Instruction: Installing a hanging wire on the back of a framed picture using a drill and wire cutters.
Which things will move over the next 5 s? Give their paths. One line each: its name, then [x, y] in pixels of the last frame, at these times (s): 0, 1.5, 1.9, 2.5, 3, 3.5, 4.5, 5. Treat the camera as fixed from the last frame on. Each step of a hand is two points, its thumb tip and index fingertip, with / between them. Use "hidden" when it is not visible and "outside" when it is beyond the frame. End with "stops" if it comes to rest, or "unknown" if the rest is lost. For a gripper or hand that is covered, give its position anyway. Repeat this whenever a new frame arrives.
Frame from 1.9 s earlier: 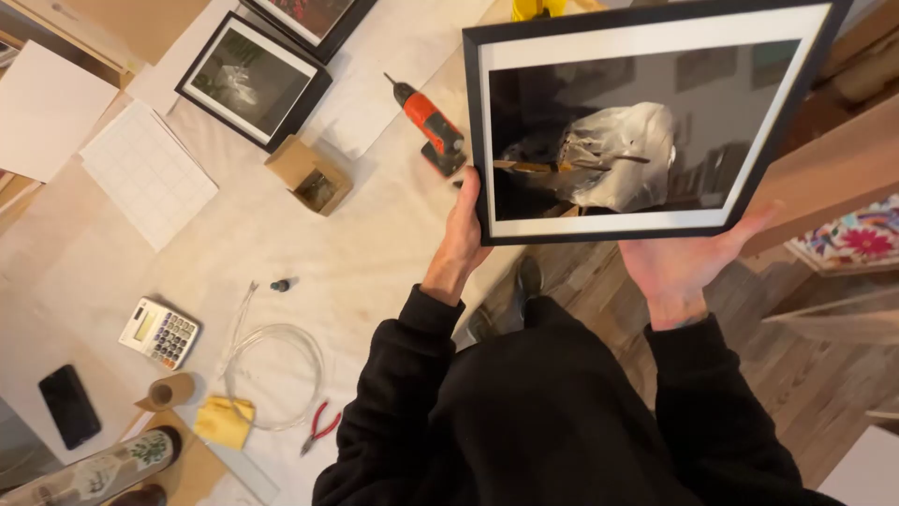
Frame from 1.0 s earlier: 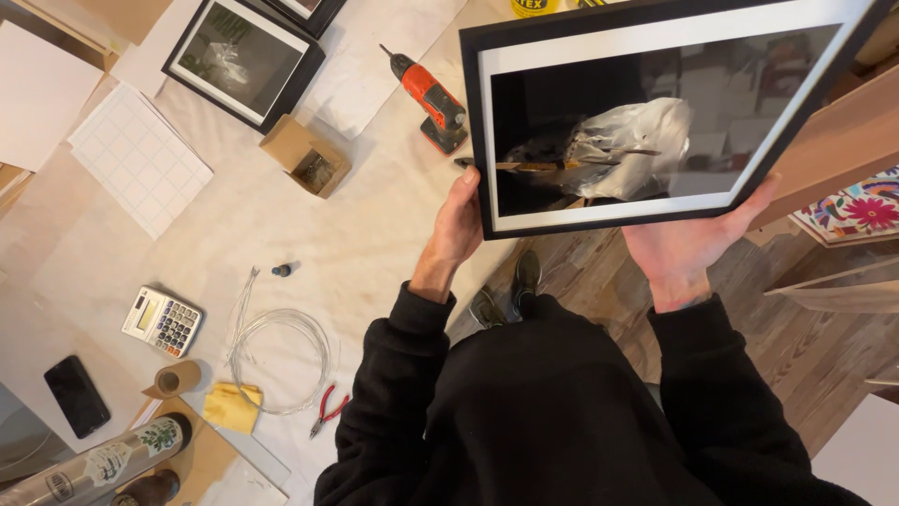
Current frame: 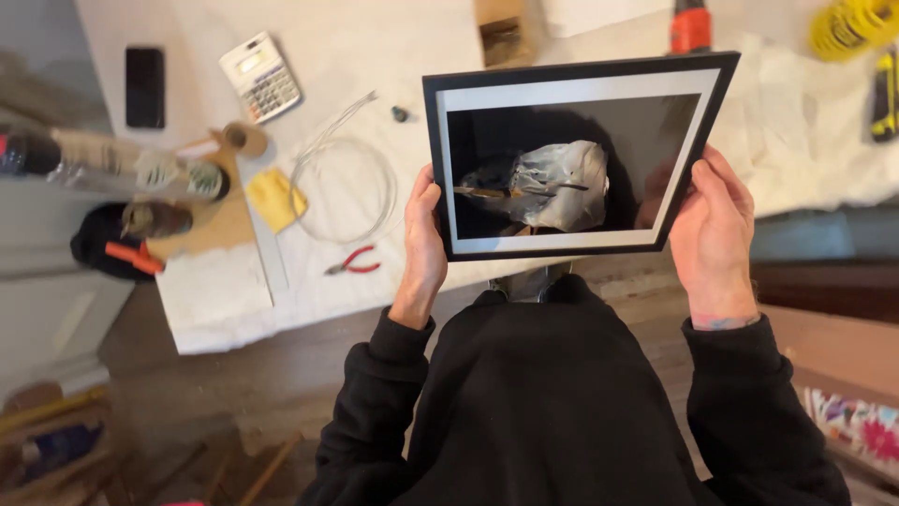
black-framed picture with brown paper backing: [565, 163] [559, 175] [537, 127] [556, 167] [512, 207] [465, 196] [459, 205] [457, 193]
orange and black cordless drill: [690, 28] [690, 28] [690, 28] [690, 28] [690, 28] [690, 28] [690, 28] [569, 124]
left hand: [432, 187]/[453, 157] [431, 244]/[444, 220] [477, 247]/[554, 207] [397, 227]/[438, 194] [407, 240]/[411, 216] [400, 263]/[390, 239] [423, 274]/[399, 253] [522, 254]/[519, 221]
right hand: [701, 164]/[686, 136] [674, 108]/[660, 76] [711, 66]/[700, 29] [667, 78]/[654, 50] [603, 197]/[599, 167] [562, 218]/[563, 183] [550, 243]/[547, 218] [595, 147]/[619, 116]

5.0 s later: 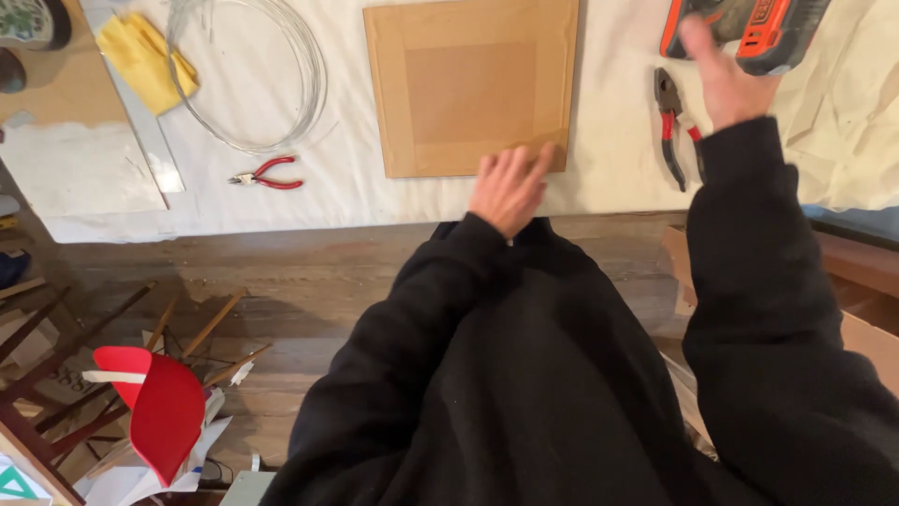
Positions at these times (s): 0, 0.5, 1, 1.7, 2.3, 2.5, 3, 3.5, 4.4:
black-framed picture with brown paper backing: [473, 87] [458, 109] stops
orange and black cordless drill: [770, 25] [625, 198] [569, 208] [567, 205] [564, 204] [564, 203] [560, 191] [559, 181] [554, 176]
left hand: [538, 184]/[547, 141] [533, 191]/[546, 159] [547, 171]/[517, 193] [545, 172]/[517, 192] [543, 173]/[518, 192] [543, 173]/[519, 192] [551, 213]/[545, 192] [621, 211]/[606, 212] [608, 209]/[597, 210]
right hand: [688, 51]/[743, 5] [602, 227]/[616, 203] [558, 235]/[572, 208] [555, 233]/[567, 208] [554, 233]/[567, 201] [553, 232]/[567, 199] [564, 244]/[566, 206] [595, 260]/[594, 229] [585, 261]/[581, 245]

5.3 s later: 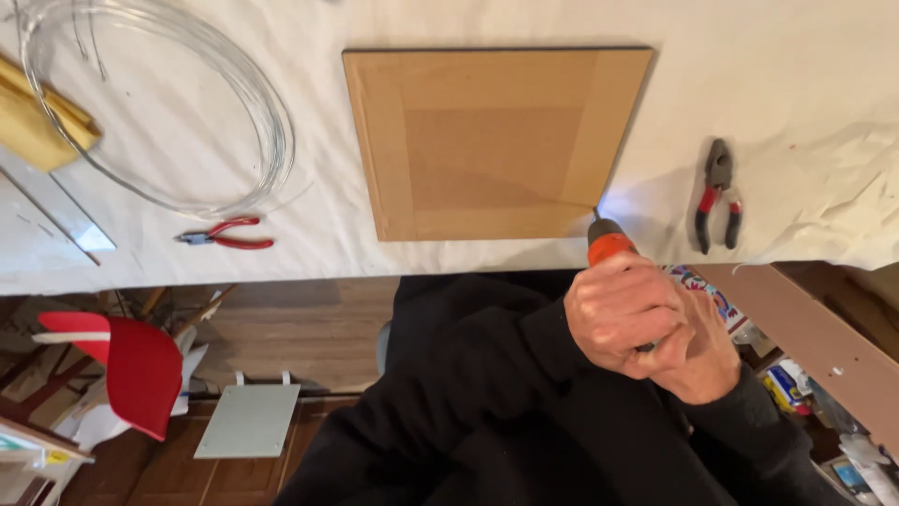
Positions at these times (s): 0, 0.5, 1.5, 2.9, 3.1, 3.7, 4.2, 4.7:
orange and black cordless drill: [611, 250] [621, 294] [405, 309] [404, 312] [408, 311] [409, 306] stops
left hand: [681, 333]/[671, 326] [697, 400]/[707, 380] [385, 229]/[350, 242] [388, 229]/[353, 240] [389, 228]/[353, 241] [387, 227]/[354, 240] [388, 227]/[355, 239] [389, 227]/[359, 234]
right hand: [623, 340]/[618, 323] [680, 342]/[688, 341] [396, 334]/[406, 306] [395, 341]/[405, 304] [399, 342]/[409, 306] [401, 345]/[417, 301] [411, 346]/[433, 287] [404, 342]/[423, 293]

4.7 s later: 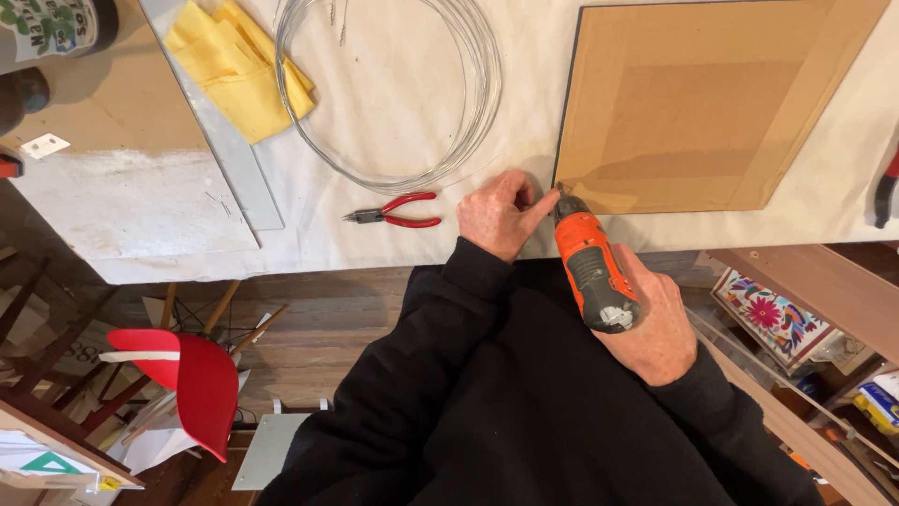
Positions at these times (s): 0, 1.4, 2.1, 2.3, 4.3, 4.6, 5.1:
orange and black cordless drill: [593, 264] [583, 221] [586, 224] [587, 228] hidden hidden hidden
coil of silver wire: [389, 84] [389, 84] [389, 84] [389, 84] [389, 84] [374, 104] [311, 319]
left hand: [556, 192]/[524, 200] [653, 298]/[642, 289] [659, 294]/[645, 288] [659, 298]/[648, 292] [304, 148]/[304, 122] [328, 171]/[333, 159] [273, 250]/[275, 240]
right hand: [587, 303]/[604, 253] [610, 295]/[602, 261] [622, 299]/[613, 287] [616, 301]/[608, 282] outside [852, 220]/[867, 182] [742, 266]/[763, 220]

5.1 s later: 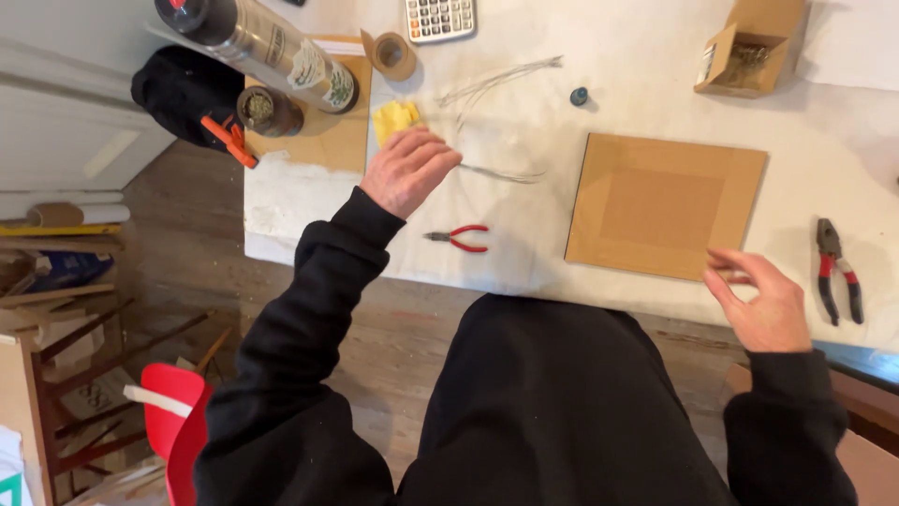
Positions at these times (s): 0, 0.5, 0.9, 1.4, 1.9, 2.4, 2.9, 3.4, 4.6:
coil of silver wire: [478, 169] [572, 203] [611, 239] [610, 249] [614, 252] [618, 263] [629, 253] [624, 251] [639, 263]
left hand: [446, 172]/[456, 159] [513, 197]/[537, 183] [557, 217]/[606, 206] [599, 243]/[644, 218] [566, 268]/[607, 244] [580, 247]/[628, 225] [569, 232]/[622, 229] [575, 224]/[628, 221] [591, 224]/[640, 224]
right hand: [706, 273]/[716, 247] [670, 200]/[693, 147] [741, 150]/[744, 147] [698, 224]/[677, 198] [742, 187]/[747, 178] [703, 192]/[707, 190] [769, 157]/[758, 151] [777, 176]/[766, 154] [709, 185]/[702, 177]

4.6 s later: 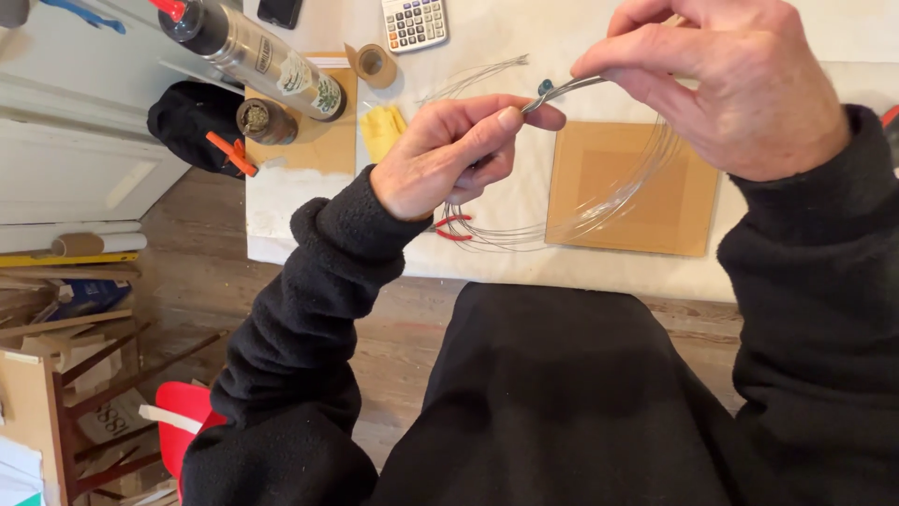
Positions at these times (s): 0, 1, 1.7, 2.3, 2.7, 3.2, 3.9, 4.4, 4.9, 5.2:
coil of silver wire: [562, 162] [571, 61] [532, 44] outside [534, 247] [527, 256] [451, 146] [451, 141] [430, 155] [436, 149]
single strand of silver wire: hidden hidden [493, 266] [761, 88] hidden hidden [624, 231] [669, 168] [607, 224] [584, 207]
left hand: [507, 113]/[558, 124] [462, 33]/[509, 6] [436, 13]/outside outside [358, 122]/[376, 119] [442, 162]/[440, 167] [420, 162]/[441, 152] [410, 121]/[439, 101] [421, 104]/[431, 93] [545, 245]/[548, 228]
right hand: [602, 71]/[591, 60] [504, 219]/[515, 208] [535, 272]/[534, 261] [626, 149]/[636, 144] [725, 102]/[736, 98] [528, 137]/[491, 137] [557, 137]/[544, 143] [640, 198]/[621, 211] [585, 217]/[580, 214] [575, 222]/[573, 217]

